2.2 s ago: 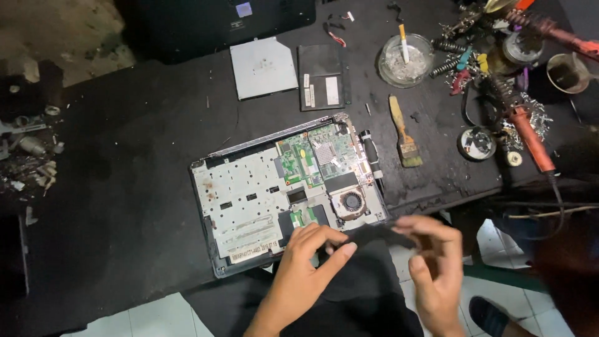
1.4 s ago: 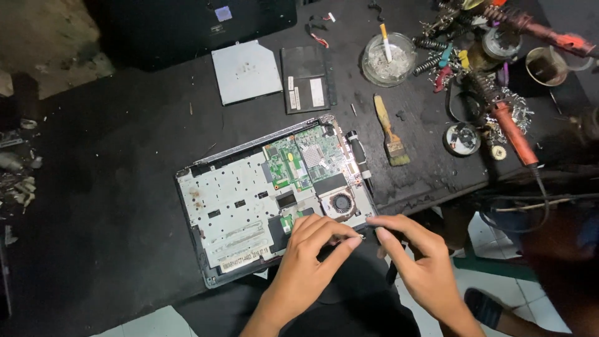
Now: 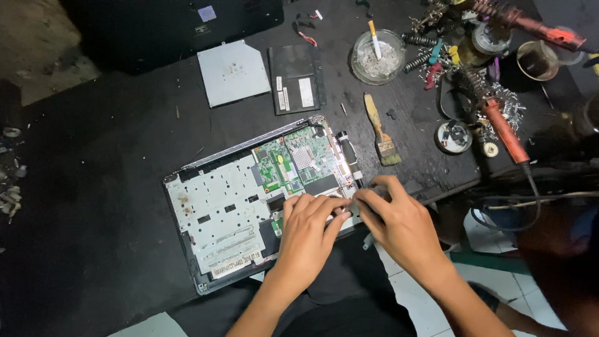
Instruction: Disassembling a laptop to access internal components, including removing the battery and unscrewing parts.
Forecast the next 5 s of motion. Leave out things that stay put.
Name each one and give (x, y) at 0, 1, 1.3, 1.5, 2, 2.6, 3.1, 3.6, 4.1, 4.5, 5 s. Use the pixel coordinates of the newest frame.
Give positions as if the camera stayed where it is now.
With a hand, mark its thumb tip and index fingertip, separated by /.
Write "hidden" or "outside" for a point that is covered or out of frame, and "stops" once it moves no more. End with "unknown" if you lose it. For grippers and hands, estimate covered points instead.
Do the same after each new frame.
black plastic laptop speaker with wire: (365, 199) (359, 189) stops
left hand: (348, 215)/(348, 204) (339, 210)/(341, 199) (338, 209)/(340, 201) (338, 209)/(339, 201) (336, 210)/(337, 201) (329, 207)/(338, 199) stops
right hand: (359, 208)/(359, 197) (356, 197)/(350, 187) (359, 197)/(350, 191) (358, 196)/(350, 192) (355, 193)/(348, 189) (356, 194)/(346, 188) (359, 195)/(350, 190) stops

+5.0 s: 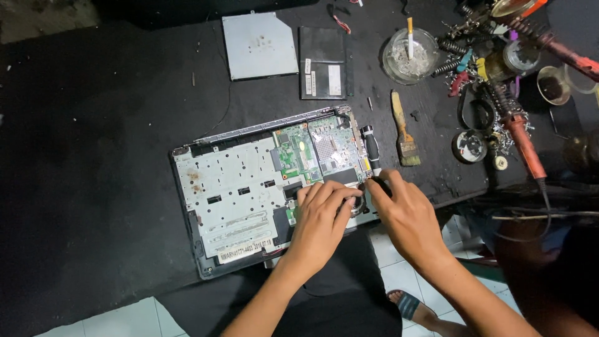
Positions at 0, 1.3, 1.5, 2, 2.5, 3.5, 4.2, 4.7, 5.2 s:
black plastic laptop speaker with wire: (381, 185) (381, 182) (382, 181) (384, 193) (378, 200) (375, 200) stops
left hand: (352, 201)/(360, 195) (354, 201)/(358, 193) (354, 201)/(358, 193) (353, 201)/(353, 196) (352, 201)/(349, 201) (370, 217)/(356, 206) (369, 215)/(358, 204) (368, 212)/(358, 202) (352, 200)/(349, 195)
right hand: (379, 190)/(371, 187) (380, 189)/(370, 182) (379, 188)/(369, 182) (389, 186)/(386, 167) (383, 193)/(382, 179) (377, 195)/(379, 185) (377, 199)/(376, 178) (375, 208)/(376, 183) (368, 209)/(382, 191)

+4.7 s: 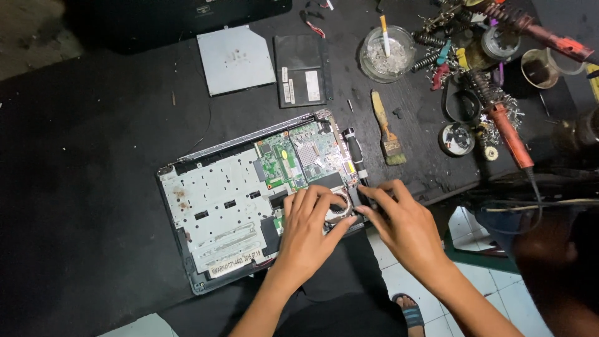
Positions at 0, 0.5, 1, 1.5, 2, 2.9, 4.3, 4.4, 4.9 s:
left hand: (352, 216)/(342, 207) (335, 206)/(333, 200) (336, 206)/(332, 201) (335, 206)/(331, 201) (339, 206)/(342, 196) (347, 193)/(351, 190) stops
right hand: (361, 211)/(361, 186) (354, 213)/(369, 193) (359, 210)/(369, 191) (363, 203)/(372, 185) (375, 196)/(379, 185) (375, 195)/(379, 188) (374, 196)/(379, 188) (372, 197)/(375, 189) (373, 198)/(372, 194)

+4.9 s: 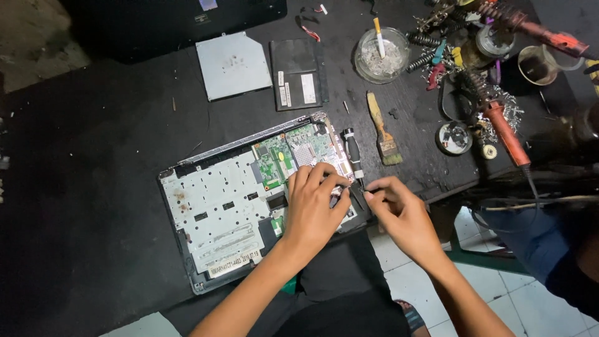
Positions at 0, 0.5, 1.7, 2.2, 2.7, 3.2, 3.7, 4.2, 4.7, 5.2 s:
black and white screwdriver: (353, 154) (353, 154) (353, 154) (353, 154) (353, 154) (353, 154) (372, 140) (387, 152) stops
left hand: (343, 189)/(346, 188) (344, 191)/(346, 188) (342, 189)/(345, 186) (338, 184)/(343, 182) (335, 185)/(339, 178) (253, 226)/(254, 200) (248, 225)/(249, 201) (212, 107)/(219, 100) (225, 63)/(221, 70) (224, 65)/(213, 65)
right hand: (369, 198)/(368, 194) (371, 197)/(362, 190) (371, 200)/(363, 192) (366, 202)/(361, 195) (356, 215)/(367, 194) (356, 161)/(367, 148) (378, 139)/(383, 104) (384, 154)/(403, 128) stops

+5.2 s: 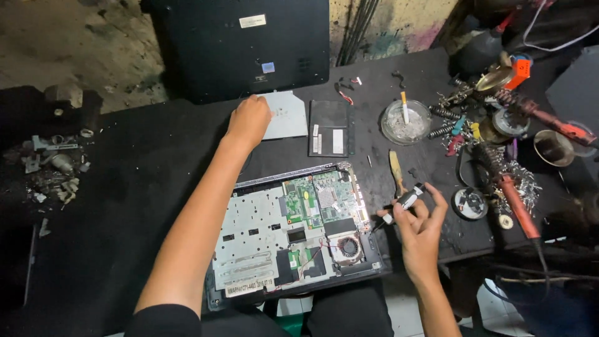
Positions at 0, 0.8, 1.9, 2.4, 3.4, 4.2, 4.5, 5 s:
black and white screwdriver: (402, 203) (401, 204) outside (387, 334) (399, 227) (407, 221) (408, 215) (401, 212)
tiny screw: hidden hidden (309, 334) (323, 318) hidden hidden hidden hidden
left hand: (271, 114)/(262, 112) (274, 109)/(274, 108) (306, 330)/(290, 299) (306, 320)/(287, 293) (360, 288)/(369, 256) (360, 282)/(367, 255) stops
right hand: (398, 208)/(422, 186) (397, 209)/(428, 186) outside/(386, 334) outside/(377, 319) (389, 233)/(419, 217) (391, 228)/(430, 208) (395, 215)/(428, 197) (389, 210)/(419, 194)

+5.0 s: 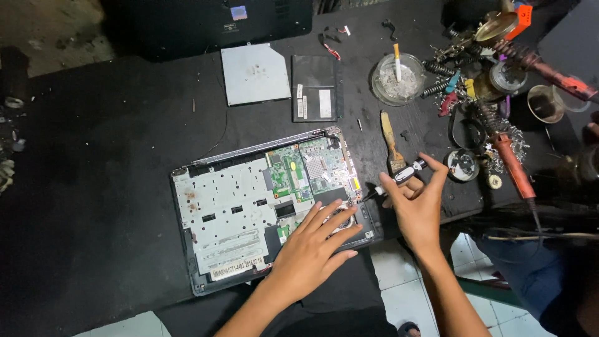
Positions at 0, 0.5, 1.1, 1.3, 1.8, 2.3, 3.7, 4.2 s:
black and white screwdriver: (399, 178) (384, 194) (388, 197) (391, 203) (376, 216) (404, 192) (383, 197) (382, 191)
left hand: (355, 253)/(362, 226) (342, 237)/(343, 218) (335, 232)/(335, 223) (333, 230)/(334, 221) (332, 228)/(333, 220) (357, 254)/(363, 224) stops
right hand: (386, 177)/(416, 157) (370, 198)/(402, 168) (366, 202)/(412, 175) (363, 207)/(416, 182) (357, 230)/(405, 205) (391, 202)/(430, 183) (372, 208)/(392, 188) (372, 206)/(399, 180)

